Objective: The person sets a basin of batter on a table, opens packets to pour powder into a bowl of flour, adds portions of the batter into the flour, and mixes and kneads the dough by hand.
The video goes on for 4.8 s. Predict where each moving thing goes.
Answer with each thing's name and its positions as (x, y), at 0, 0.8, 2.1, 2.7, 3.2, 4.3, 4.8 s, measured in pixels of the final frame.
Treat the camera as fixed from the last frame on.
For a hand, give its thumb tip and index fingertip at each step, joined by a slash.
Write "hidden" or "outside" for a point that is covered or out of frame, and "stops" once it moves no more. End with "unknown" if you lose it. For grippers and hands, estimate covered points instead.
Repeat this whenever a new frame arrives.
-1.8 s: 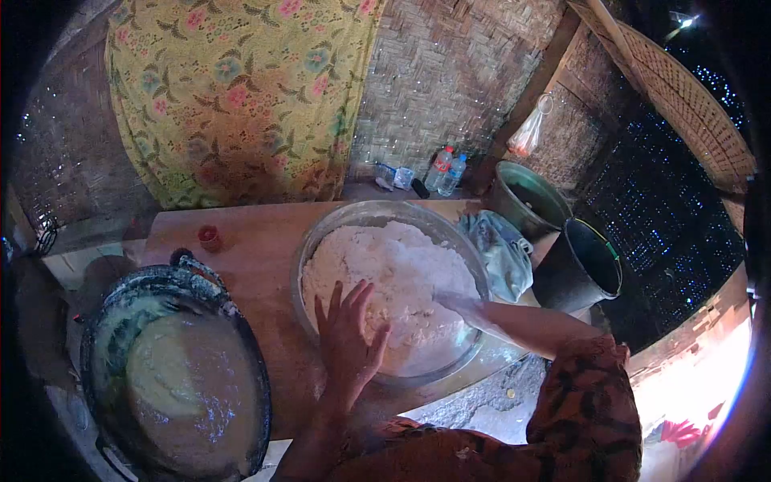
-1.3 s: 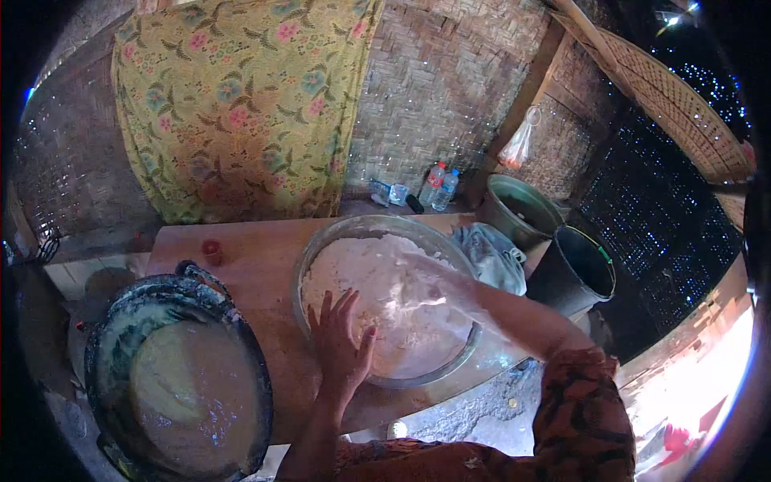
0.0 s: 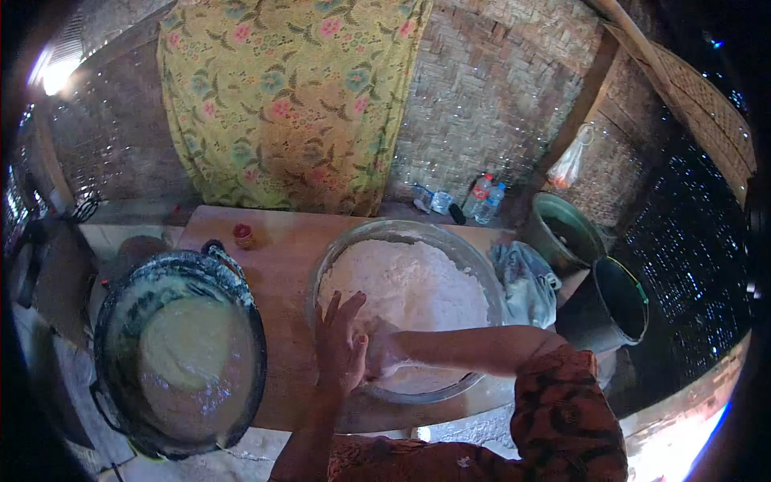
left hand: (369, 332)/(359, 297) (394, 345)/(361, 316) (437, 355)/(392, 330) (439, 355)/(397, 322) (432, 365)/(397, 323) (413, 361)/(384, 313) (414, 358)/(389, 309)
right hand: (361, 371)/(347, 354) (372, 310)/(358, 305) (358, 314)/(339, 297) (411, 282)/(406, 255) (393, 326)/(375, 301) (400, 354)/(396, 311) (402, 316)/(402, 291)

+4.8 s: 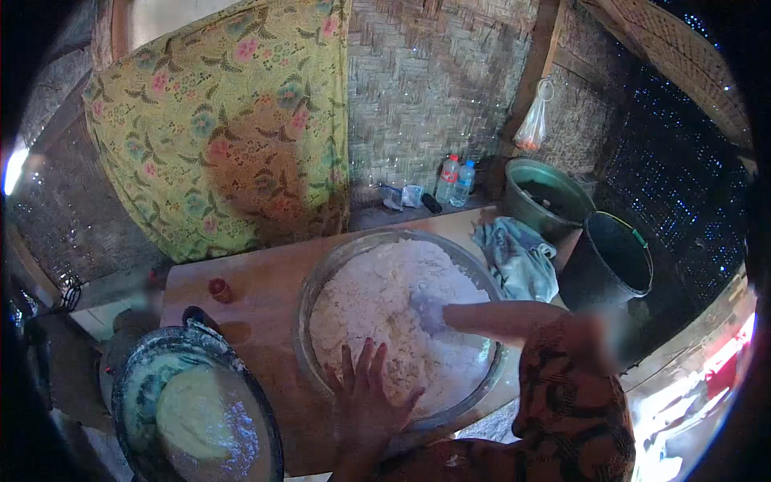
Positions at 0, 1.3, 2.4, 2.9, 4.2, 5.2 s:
flour dough mixture: (400, 325) (403, 338) (413, 337) (403, 330) stops
left hand: (419, 389)/(380, 347) (414, 381)/(370, 348) (416, 382)/(375, 348) (417, 385)/(373, 345) (416, 395)/(369, 355) (439, 407)/(382, 389)
right hand: (399, 334)/(393, 307) (372, 319)/(353, 292) (423, 347)/(398, 315) (405, 304)/(398, 280) (383, 342)/(371, 312) (408, 356)/(393, 350)

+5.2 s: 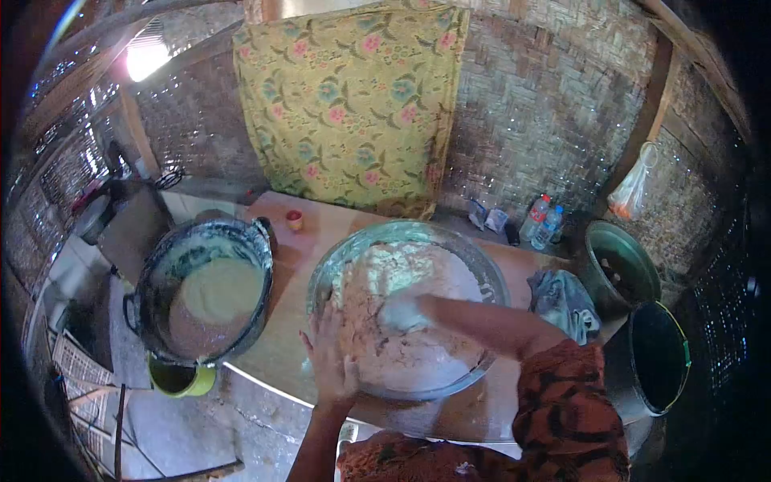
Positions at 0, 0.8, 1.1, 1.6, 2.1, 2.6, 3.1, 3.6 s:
left hand: (364, 356)/(339, 318) (369, 375)/(348, 328) (348, 360)/(331, 307) (354, 339)/(340, 301) (363, 354)/(342, 322) (362, 356)/(345, 324) (383, 356)/(368, 313) (388, 353)/(366, 312)
right hand: (400, 336)/(393, 326) (378, 380)/(364, 372) (391, 348)/(383, 341) (344, 305)/(339, 298) (422, 338)/(413, 316) (394, 302)/(391, 278) (428, 353)/(415, 326) (398, 304)/(393, 283)

